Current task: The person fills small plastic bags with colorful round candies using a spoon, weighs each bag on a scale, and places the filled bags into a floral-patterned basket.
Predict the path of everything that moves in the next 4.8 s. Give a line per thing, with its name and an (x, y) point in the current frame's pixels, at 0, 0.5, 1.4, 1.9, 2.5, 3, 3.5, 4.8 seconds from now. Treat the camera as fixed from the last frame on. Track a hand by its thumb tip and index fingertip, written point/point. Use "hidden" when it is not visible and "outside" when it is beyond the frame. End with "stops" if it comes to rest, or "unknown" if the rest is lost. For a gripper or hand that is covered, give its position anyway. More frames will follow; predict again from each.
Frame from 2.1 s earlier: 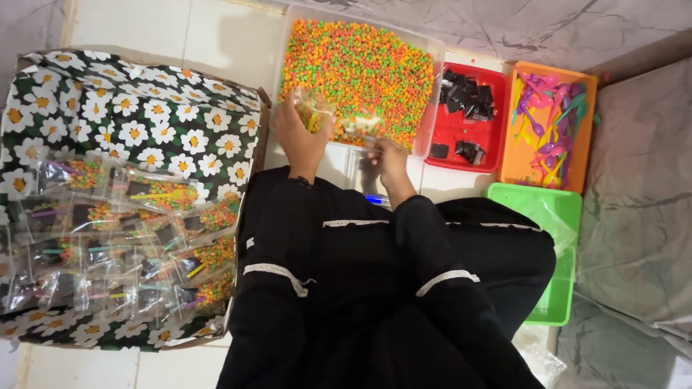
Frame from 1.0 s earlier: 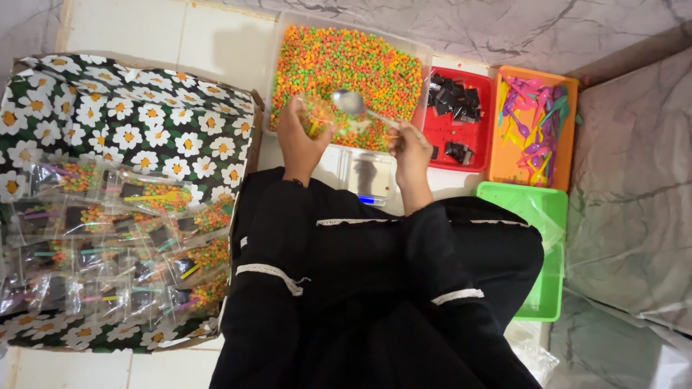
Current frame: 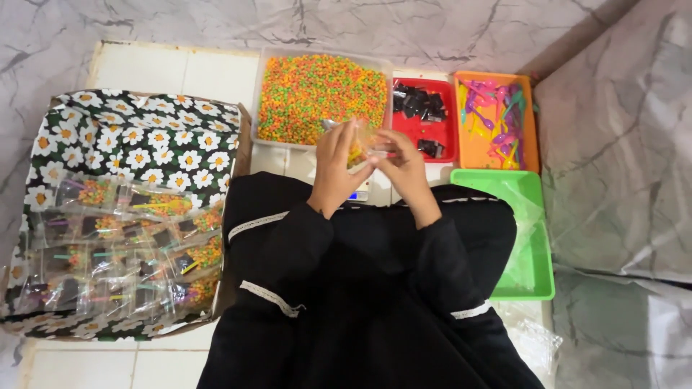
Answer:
clear candy bag with yellow spoon: (358, 146) (378, 153) (358, 173) (358, 173) (358, 173) (367, 176) (324, 151) (332, 152)
left hand: (380, 159)/(356, 119) (321, 182)/(308, 171) (320, 211)/(314, 193) (325, 206)/(320, 215) (329, 197)/(329, 191) (369, 200)/(363, 156) (332, 167)/(323, 127) (346, 156)/(326, 124)
right hand: (370, 158)/(378, 130) (399, 158)/(400, 158) (381, 208)/(390, 203) (374, 202)/(379, 204) (384, 183)/(385, 176) (388, 189)/(385, 181) (418, 169)/(417, 167) (404, 132)/(404, 122)

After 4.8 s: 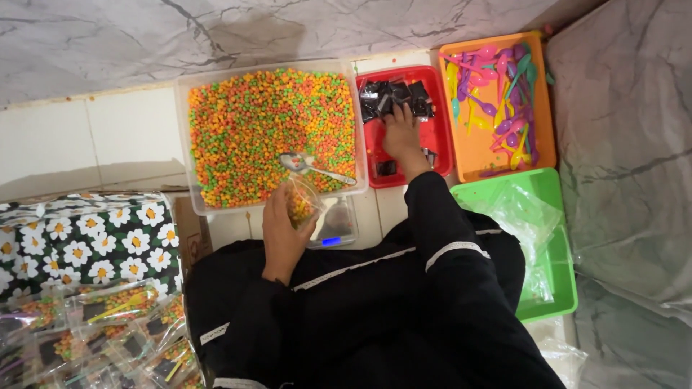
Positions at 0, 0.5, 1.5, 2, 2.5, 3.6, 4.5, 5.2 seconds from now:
clear candy bag with yellow spoon: (302, 204) (300, 205) (326, 240) (330, 244) (332, 246) (342, 291) (360, 290) (361, 292)
small black sachet: hidden (399, 172) (375, 239) (363, 219) (348, 228) (353, 274) (367, 273) (366, 271)
left hand: (319, 215)/(284, 181) (318, 219)/(289, 184) (341, 254)/(313, 222) (343, 260)/(319, 225) (342, 259)/(321, 226) (353, 260)/(352, 240) (366, 257)/(363, 250) (362, 254)/(361, 248)
right hand: (388, 134)/(386, 117) (400, 166)/(402, 163) (375, 233)/(374, 227) (359, 227)/(363, 210) (350, 226)/(352, 222) (356, 266)/(354, 260) (370, 268)/(371, 262) (371, 265)/(369, 260)

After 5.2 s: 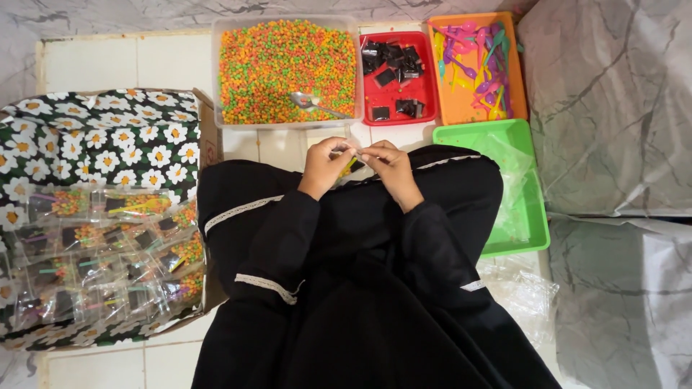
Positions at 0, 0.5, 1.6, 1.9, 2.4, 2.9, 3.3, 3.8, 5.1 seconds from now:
clear candy bag with yellow spoon: (350, 165) (334, 171) (122, 189) (145, 203) (153, 205) (150, 206) (157, 202) stops
clear candy bag with teal spoon: hidden hidden hidden hidden hidden hidden hidden (489, 162) (383, 103)
left hand: (354, 151)/(353, 147) (345, 155)/(346, 148) (116, 194)/(94, 194) (142, 210)/(123, 206) (199, 185)/(178, 174) (207, 179)/(186, 166) (235, 152)/(223, 141) (225, 151)/(214, 150) (340, 133)/(341, 127)
right hand: (361, 157)/(359, 151) (353, 157)/(350, 154) (384, 151)/(383, 152) (384, 153)/(383, 155) (383, 156)/(382, 157) (385, 156)/(387, 154) (430, 151)/(437, 149) (500, 182)/(506, 178) (431, 126)/(425, 119)

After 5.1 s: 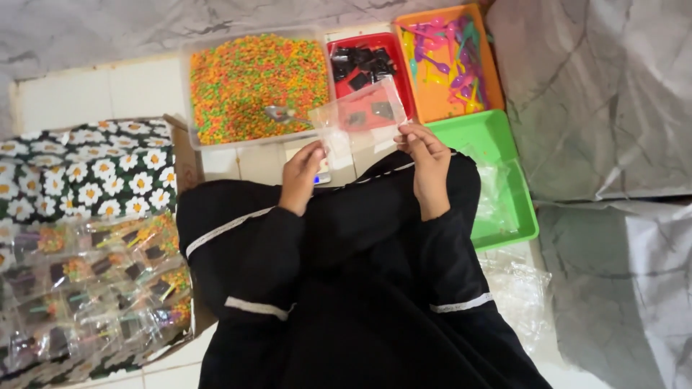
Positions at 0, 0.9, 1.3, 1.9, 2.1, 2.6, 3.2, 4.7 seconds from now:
clear candy bag with teal spoon: (359, 117) (344, 175) (345, 167) (368, 160) (372, 161) (344, 148) (347, 132) (312, 152)
teal plastic spoon: (415, 69) (415, 69) (415, 69) (415, 69) (415, 69) (415, 69) (413, 69) (339, 139)
left hand: (320, 150)/(321, 143) (355, 173)/(345, 170) (367, 185)/(348, 153) (372, 190)/(364, 133) (377, 182)/(375, 139) (362, 169)/(339, 117) (364, 152)/(341, 104) (331, 166)/(305, 119)
right hand: (410, 136)/(402, 128) (347, 161)/(343, 151) (361, 163)/(355, 153) (383, 160)/(374, 151) (384, 157)/(379, 146) (444, 110)/(443, 110) (398, 102)/(407, 95) (372, 139)/(376, 129)

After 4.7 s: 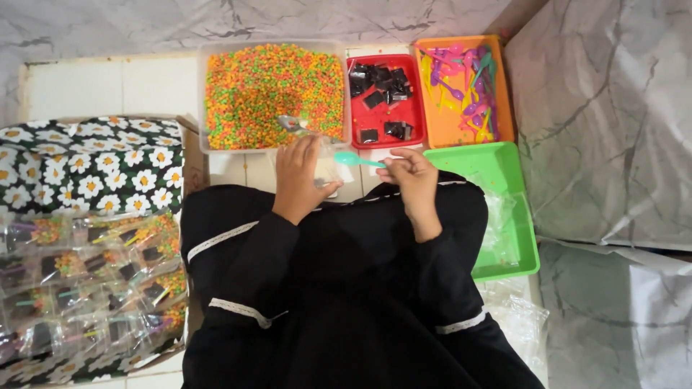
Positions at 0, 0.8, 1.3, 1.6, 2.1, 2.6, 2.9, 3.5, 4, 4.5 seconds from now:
metal spoon: (301, 128) (301, 128) (301, 128) (301, 128) (304, 127) (299, 121) (291, 119) (299, 113) (264, 113) (297, 128)
clear candy bag with teal spoon: (325, 168) (331, 192) (324, 193) (261, 163) (223, 135) (225, 134) (233, 137) (257, 133) (262, 136) (249, 131)
teal plastic spoon: (357, 160) (327, 200) (317, 201) (261, 169) (215, 142) hidden hidden hidden hidden hidden
left hand: (342, 183)/(322, 134) (338, 207)/(330, 157) (340, 206)/(326, 161) (297, 166)/(256, 126) (240, 134)/(204, 115) (244, 135)/(209, 117) (253, 142)/(218, 118) (270, 141)/(244, 114) (274, 144)/(244, 113) (265, 136)/(229, 117)
right hand: (387, 160)/(391, 151) (341, 190)/(345, 158) (334, 188)/(340, 155) (350, 163)/(348, 154) (331, 137)/(332, 131) (323, 131)/(322, 127) (310, 116)/(309, 119) (332, 106)/(333, 109) (286, 105)/(285, 98) (319, 126)/(319, 126)

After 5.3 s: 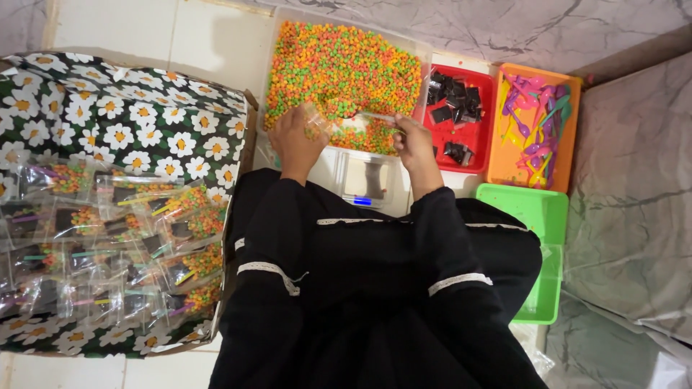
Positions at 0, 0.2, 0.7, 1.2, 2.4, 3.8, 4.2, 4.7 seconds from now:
metal spoon: (362, 113) (354, 115) (365, 105) (343, 130) (362, 99) (370, 125) (366, 126) hidden
clear candy bag with teal spoon: (314, 122) (320, 126) (309, 120) (304, 119) (294, 116) (314, 123) (318, 144) (385, 162)
left hand: (323, 137)/(303, 106) (329, 140)/(309, 104) (322, 129)/(293, 99) (318, 129)/(290, 102) (308, 122)/(283, 98) (327, 134)/(304, 101) (306, 124)/(311, 105) (405, 190)/(392, 144)
right hand: (397, 115)/(396, 115) (386, 112)/(386, 112) (398, 107)/(396, 104) (359, 128)/(359, 128) (399, 107)/(394, 101) (401, 130)/(399, 130) (405, 145)/(412, 139) (391, 179)/(405, 152)

